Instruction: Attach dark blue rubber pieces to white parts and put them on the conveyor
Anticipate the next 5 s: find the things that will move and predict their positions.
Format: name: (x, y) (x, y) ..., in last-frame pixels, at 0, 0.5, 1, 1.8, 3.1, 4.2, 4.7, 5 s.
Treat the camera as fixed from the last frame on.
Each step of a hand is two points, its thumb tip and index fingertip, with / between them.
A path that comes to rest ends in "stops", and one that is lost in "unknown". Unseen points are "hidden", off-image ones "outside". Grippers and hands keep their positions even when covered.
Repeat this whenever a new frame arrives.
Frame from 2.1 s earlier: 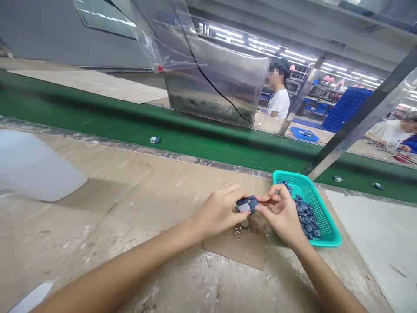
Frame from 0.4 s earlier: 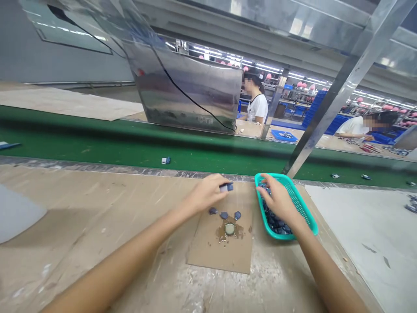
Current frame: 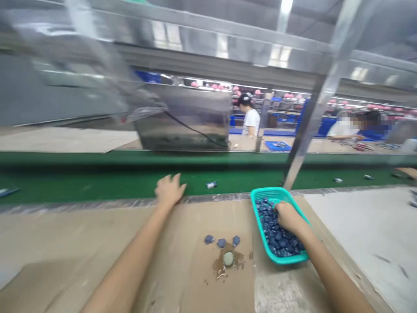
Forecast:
white and blue plastic part: (145, 192) (176, 186) (201, 181) (208, 212) (220, 242) (213, 190) stops
dark blue rubber piece: hidden hidden (263, 203) (234, 251) (236, 235) (217, 188) stops
white and blue plastic part: hidden hidden hidden (85, 199) (85, 199) (85, 199) (105, 194) (115, 191)
right hand: (279, 212)/(274, 214) (274, 204)/(272, 203) (264, 207)/(260, 203) (239, 253)/(232, 260) (234, 240)/(246, 239) (288, 214)/(278, 212) (282, 214)/(276, 215) (268, 206)/(266, 204)

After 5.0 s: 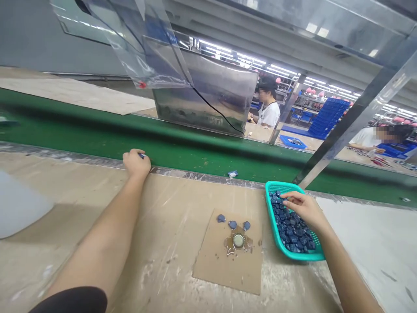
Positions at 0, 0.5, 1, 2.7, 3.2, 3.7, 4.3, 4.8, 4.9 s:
white and blue plastic part: (141, 156) (184, 161) (226, 213) (254, 238) (331, 296) (242, 173) stops
dark blue rubber piece: (282, 201) (276, 218) (245, 241) (261, 237) (327, 290) (248, 174) stops
left hand: (160, 144)/(162, 143) (181, 167)/(178, 153) (235, 211)/(238, 198) (242, 234)/(244, 229) unknown
right hand: (283, 202)/(279, 199) (268, 215)/(267, 213) (250, 237)/(242, 235) (252, 232)/(263, 223) (278, 286)/(247, 226) (273, 210)/(271, 199) stops

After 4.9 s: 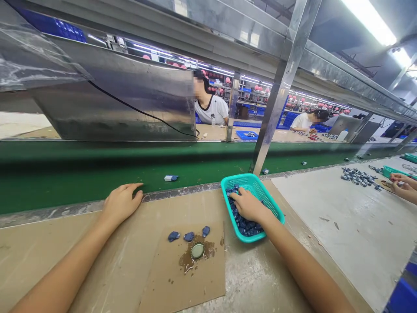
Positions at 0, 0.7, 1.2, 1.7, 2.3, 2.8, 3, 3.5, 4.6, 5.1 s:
white and blue plastic part: (25, 181) (25, 181) (25, 181) (25, 181) (25, 181) (25, 181) (25, 181) (25, 181) (25, 181) (83, 188)
left hand: (140, 190)/(141, 186) (140, 190)/(139, 182) (140, 190)/(139, 182) (140, 190)/(140, 183) (140, 191)/(139, 183) (140, 190)/(138, 182) (140, 190)/(138, 182) (140, 190)/(138, 182) (138, 193)/(138, 183) (161, 174)/(163, 168)
right hand: (236, 202)/(229, 196) (236, 202)/(230, 196) (237, 202)/(229, 195) (237, 202)/(230, 196) (235, 204)/(228, 204) (234, 204)/(228, 203) (234, 205)/(228, 203) (234, 205)/(229, 203) stops

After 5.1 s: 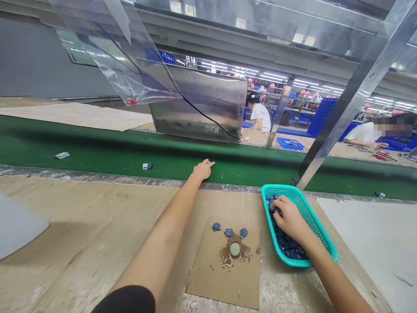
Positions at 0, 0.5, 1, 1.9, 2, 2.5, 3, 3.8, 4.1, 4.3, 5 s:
white and blue plastic part: (188, 172) (202, 181) (146, 234) (206, 234) (214, 235) (224, 241) (228, 246) (201, 179) stops
dark blue rubber piece: (272, 207) (271, 213) (225, 255) (239, 233) (242, 228) (239, 232) (240, 242) (205, 181) stops
white and blue plastic part: (147, 166) (147, 166) (147, 166) (147, 166) (147, 166) (147, 166) (147, 166) (147, 166) (172, 173) (182, 175) (217, 185)
left hand: (211, 168)/(213, 163) (203, 172)/(208, 169) (213, 196)/(217, 189) (235, 227)/(234, 214) (238, 232)/(237, 219) (241, 239)/(240, 229) (240, 239)/(246, 230) (203, 176)/(205, 168) (226, 178)/(230, 172) (232, 176)/(231, 175) (224, 183)/(224, 179)
right hand: (278, 212)/(271, 213) (274, 204)/(270, 203) (245, 245)/(234, 247) (251, 228)/(258, 222) (253, 225)/(264, 218) (248, 227)/(262, 220) (248, 235)/(244, 220) (287, 212)/(276, 203) (288, 212)/(279, 208) (289, 212)/(283, 210) (265, 213)/(263, 208)

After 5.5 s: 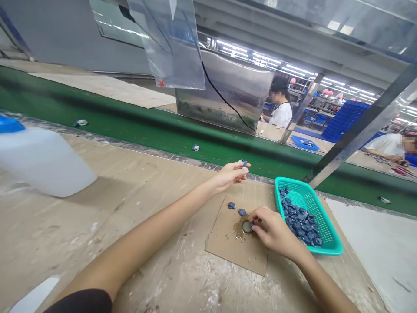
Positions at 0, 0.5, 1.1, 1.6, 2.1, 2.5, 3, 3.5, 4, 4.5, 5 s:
white and blue plastic part: (245, 168) (255, 179) (268, 200) (276, 210) (281, 201) (222, 158) (229, 155) stops
dark blue rubber piece: (251, 224) (257, 211) (275, 199) (283, 211) (288, 200) (225, 158) (233, 156) stops
white and blue plastic part: (195, 148) (195, 148) (195, 148) (195, 148) (195, 148) (195, 148) (246, 159) (250, 162) (259, 167) (250, 162) (248, 168)
dark blue rubber piece: hidden hidden hidden hidden hidden hidden hidden (293, 203) (282, 204) (257, 215) (254, 221)
left hand: (250, 172)/(250, 167) (259, 186)/(257, 178) (266, 207)/(267, 200) (272, 213)/(278, 207) (272, 198)/(278, 192) (215, 160)/(216, 151) (243, 163)/(240, 160) (253, 165)/(252, 163) (253, 171)/(255, 164) (251, 168)/(252, 161) (252, 172)/(256, 166)
right hand: (257, 226)/(250, 226) (263, 213)/(256, 212) (275, 202)/(284, 200) (281, 208)/(272, 195) (282, 197)/(273, 180) (293, 213)/(285, 201) (293, 209)/(283, 208) (290, 205)/(286, 203) (277, 209)/(271, 200) (256, 215)/(251, 214) (258, 221)/(250, 220)

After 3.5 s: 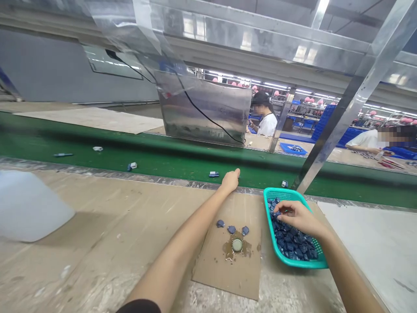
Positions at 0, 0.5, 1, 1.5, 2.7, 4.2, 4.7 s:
white and blue plastic part: (231, 177) (228, 185) (214, 183) (216, 188) (237, 215) (255, 212) (238, 179)
dark blue rubber piece: (276, 214) (257, 217) (236, 232) (235, 239) (251, 212) (261, 213) (241, 179)
white and blue plastic part: (132, 166) (132, 166) (132, 166) (132, 166) (132, 166) (132, 166) (172, 177)
left hand: (242, 178)/(241, 175) (238, 186)/(239, 178) (234, 183)/(235, 175) (237, 186)/(240, 180) (253, 220)/(250, 213) (255, 212)/(261, 206) (224, 180)/(225, 177)
right hand: (278, 215)/(274, 214) (260, 222)/(256, 214) (243, 231)/(239, 231) (247, 238)/(238, 238) (263, 211)/(276, 207) (266, 215)/(264, 203) (300, 229)/(289, 223)

